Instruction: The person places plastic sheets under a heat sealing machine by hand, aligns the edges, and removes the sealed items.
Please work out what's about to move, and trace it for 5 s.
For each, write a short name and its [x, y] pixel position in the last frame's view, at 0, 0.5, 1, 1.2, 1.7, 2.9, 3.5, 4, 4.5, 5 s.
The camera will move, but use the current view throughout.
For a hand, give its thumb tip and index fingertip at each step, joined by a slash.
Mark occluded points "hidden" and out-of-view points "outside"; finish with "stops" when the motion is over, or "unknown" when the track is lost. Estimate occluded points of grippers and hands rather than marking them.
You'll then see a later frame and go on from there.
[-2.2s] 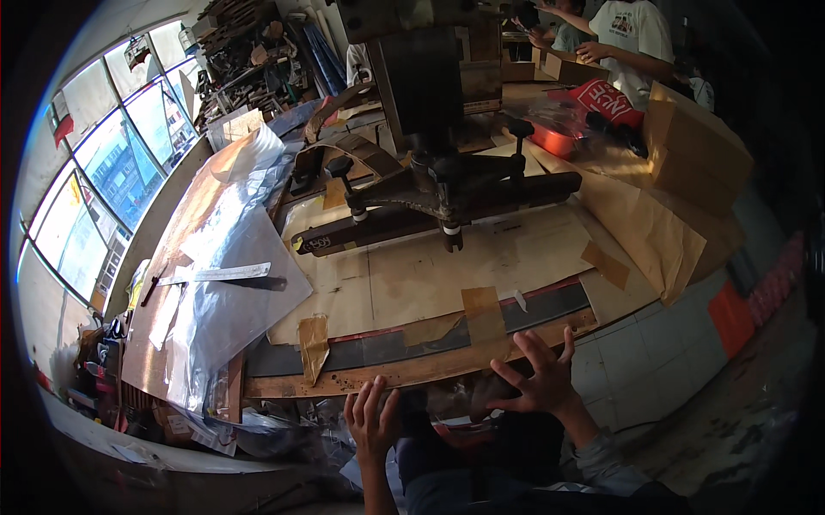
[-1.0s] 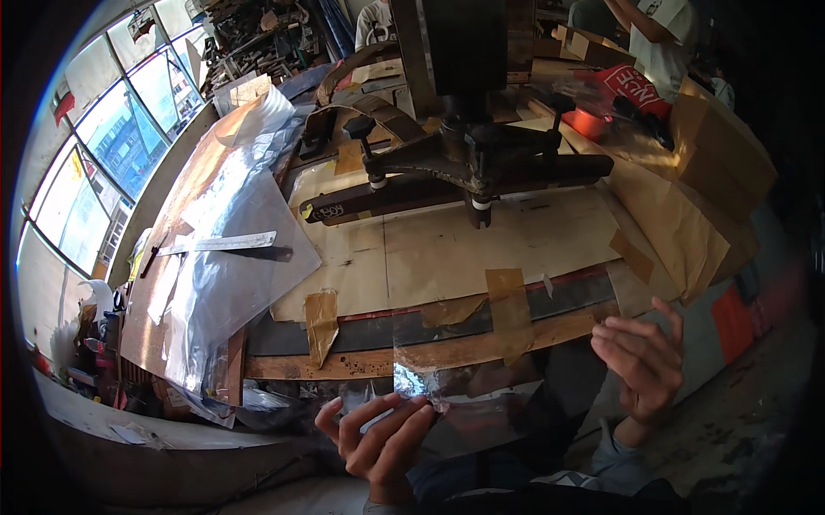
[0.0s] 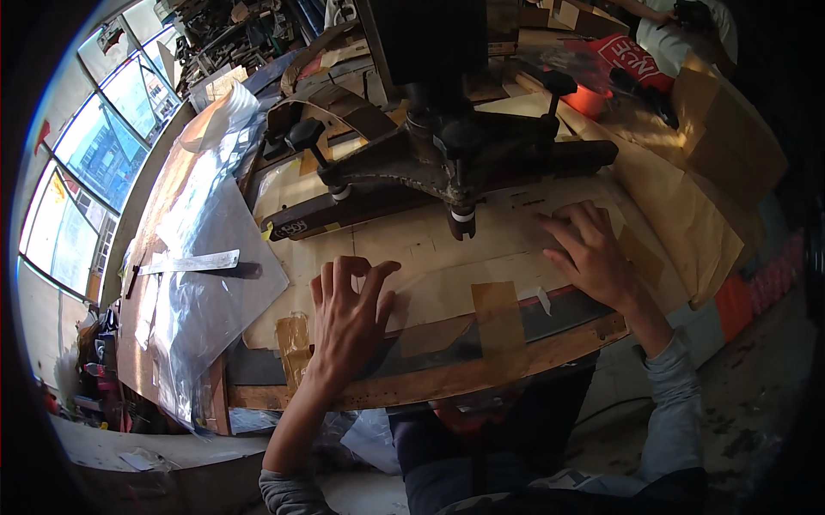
clear plastic sheet: [470, 315] [470, 318] [471, 319] [472, 319] [462, 323] [472, 343] [482, 343] [484, 320] [466, 321] [466, 316]
left hand: [387, 299]/[387, 261] [387, 313]/[391, 286] [389, 325]/[388, 285] [383, 321]/[380, 300] [330, 303]/[337, 311] [470, 315]/[488, 285] [482, 306]/[488, 282] [476, 356]/[476, 297] [443, 319]/[421, 263] [415, 299]/[384, 249]
right hand: [552, 252]/[544, 223] [558, 258]/[543, 251] [558, 267]/[530, 258] [550, 271]/[537, 251] [554, 258]/[564, 249] [536, 311]/[547, 299] [534, 320]/[544, 307] [557, 237]/[560, 222] [531, 319]/[544, 259] [519, 289]/[527, 235]

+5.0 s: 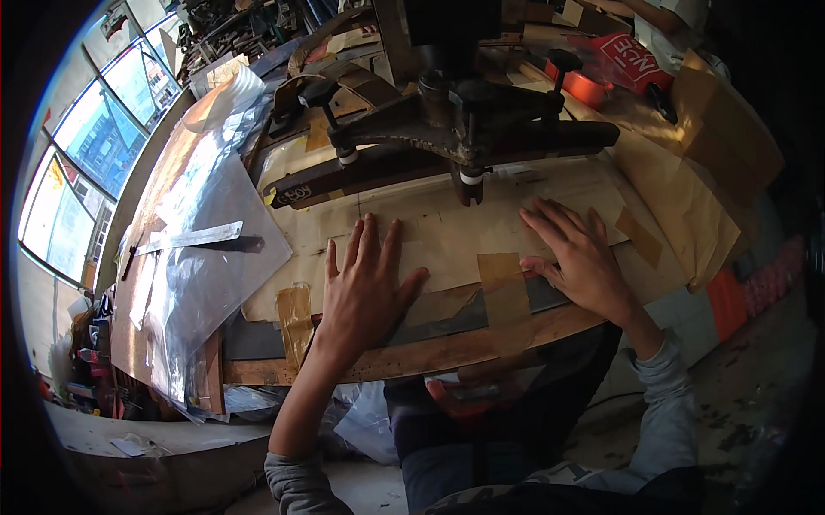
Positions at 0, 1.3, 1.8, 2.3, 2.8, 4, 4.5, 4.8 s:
clear plastic sheet: [470, 290] [470, 266] [472, 274] [471, 275] [467, 276] [464, 278] [469, 273] [468, 272]
left hand: [419, 272]/[390, 222] [406, 251]/[378, 212] [409, 252]/[381, 219] [415, 260]/[378, 219] [413, 260]/[378, 217] unknown
right hand: [523, 265]/[531, 212] [532, 217]/[538, 179] [536, 226]/[550, 197] [525, 247]/[545, 199] [526, 240]/[544, 199] [530, 227]/[540, 191] [537, 225]/[544, 192] [538, 223]/[543, 192]

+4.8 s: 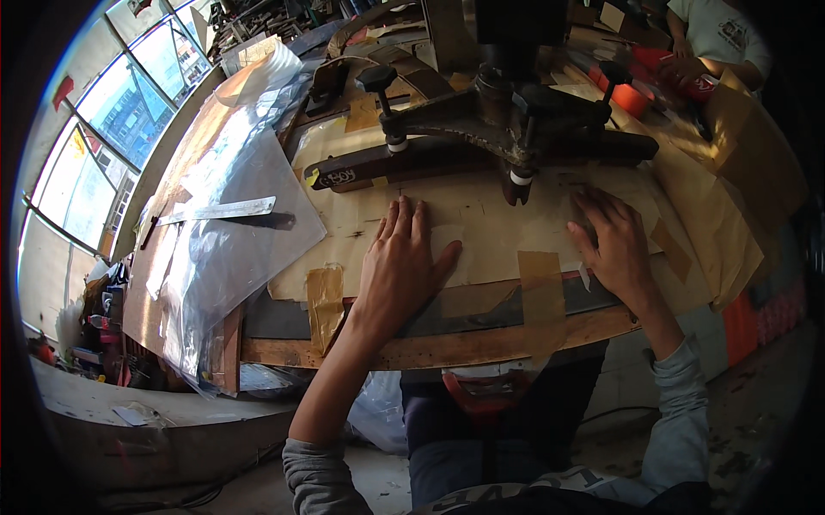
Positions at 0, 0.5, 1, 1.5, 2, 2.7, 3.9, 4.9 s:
left hand: [453, 246]/[413, 204] [448, 246]/[412, 203] [445, 241]/[410, 200] [469, 263]/[445, 229] [467, 286]/[458, 266] stops
right hand: [574, 225]/[581, 195] [573, 226]/[579, 195] [567, 220]/[578, 197] [549, 257]/[570, 232] [573, 306]/[570, 289] stops

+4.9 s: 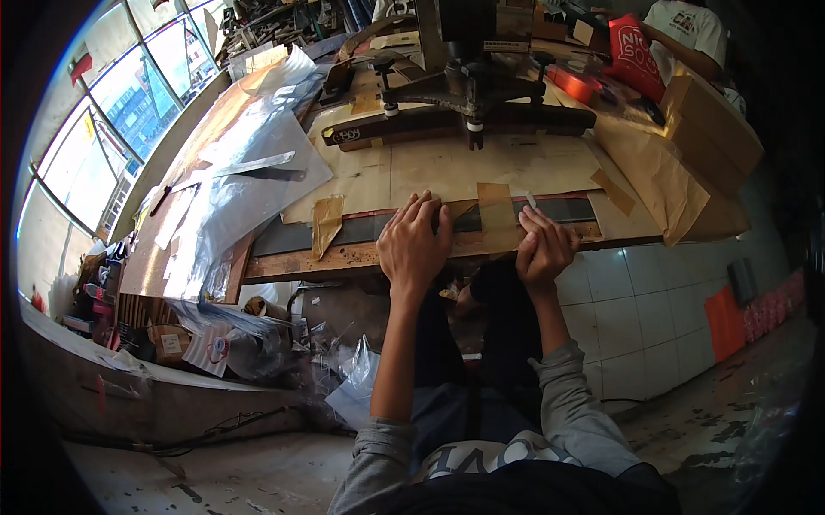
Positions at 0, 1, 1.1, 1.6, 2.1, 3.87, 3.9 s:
clear plastic sheet: [473, 196] [475, 199] [474, 197] [459, 209] [465, 195] [481, 161] [484, 161]
right hand: [531, 229]/[524, 215] [532, 233]/[526, 218] [528, 235]/[526, 218] [465, 269]/[472, 231] [505, 238]/[506, 215] [605, 111]/[595, 108] [601, 117]/[592, 114]

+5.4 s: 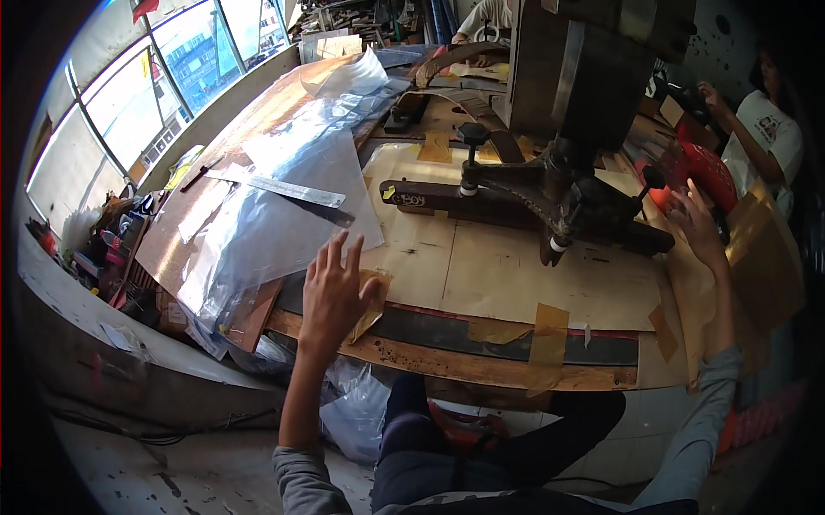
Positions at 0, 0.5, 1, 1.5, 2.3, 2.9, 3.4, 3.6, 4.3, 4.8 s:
clear plastic sheet: [290, 212] [295, 205] [282, 216] [290, 216] [286, 223] [398, 249] [596, 318] [699, 304] [686, 187] [680, 195]
frosted plastic sheet: [307, 212] [307, 212] [307, 212] [307, 212] [307, 212] [307, 212] [307, 212] [307, 212] [307, 212] [298, 196]
left hand: [377, 277]/[365, 238] [354, 229]/[359, 214] [334, 222]/[326, 218] [323, 248]/[299, 222] [307, 243]/[305, 222] [437, 371]/[427, 319] [483, 444]/[508, 423] [439, 351]/[459, 325] [359, 265]/[350, 225] [319, 244]/[324, 226]
right hand: [680, 212]/[680, 194] [480, 316]/[480, 290] [356, 185]/[366, 211] [349, 240]/[357, 242] [343, 261]/[345, 230] [473, 261]/[468, 250] [667, 375]/[663, 368] [746, 358]/[743, 352] [731, 181]/[728, 177] [704, 232]/[695, 216]

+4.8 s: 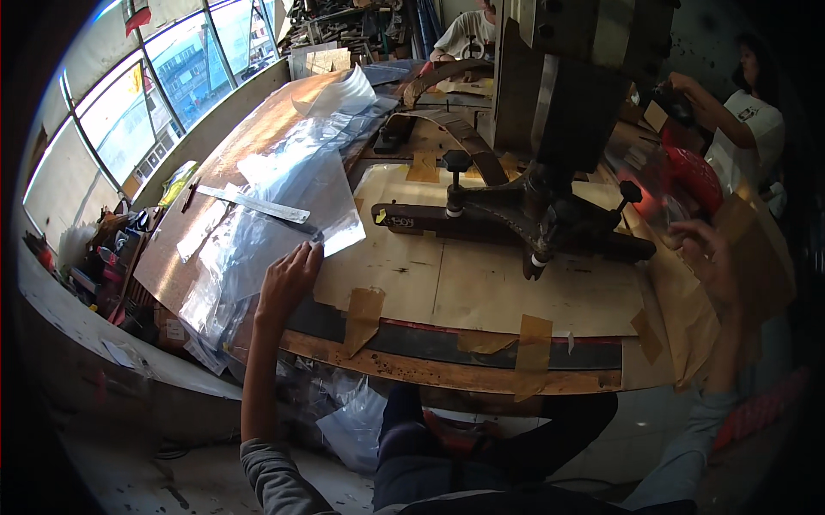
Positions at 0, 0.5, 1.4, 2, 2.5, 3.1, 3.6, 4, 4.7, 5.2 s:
frosted plastic sheet: [290, 219] [369, 249] [594, 380] [676, 329] stops
clear plastic sheet: hidden [320, 295] [311, 315] [449, 326] [640, 327] [673, 226] [672, 215] [660, 202] [659, 214] [665, 275]
left hand: [311, 265]/[316, 247] [376, 315]/[375, 292] [304, 347]/[319, 323] [420, 365]/[435, 318] [675, 384]/[681, 346] outside [579, 482]/[562, 475] [466, 447]/[462, 456] [462, 432]/[460, 436] [486, 430]/[483, 426]
right hand: [681, 240]/[672, 225] [438, 224]/[417, 252] [682, 431]/[673, 394] [717, 353]/[722, 337] [684, 405]/[692, 380] [718, 204]/[724, 195] [736, 184]/[739, 179] [719, 175]/[714, 169] [698, 219]/[691, 217] [647, 259]/[647, 246]

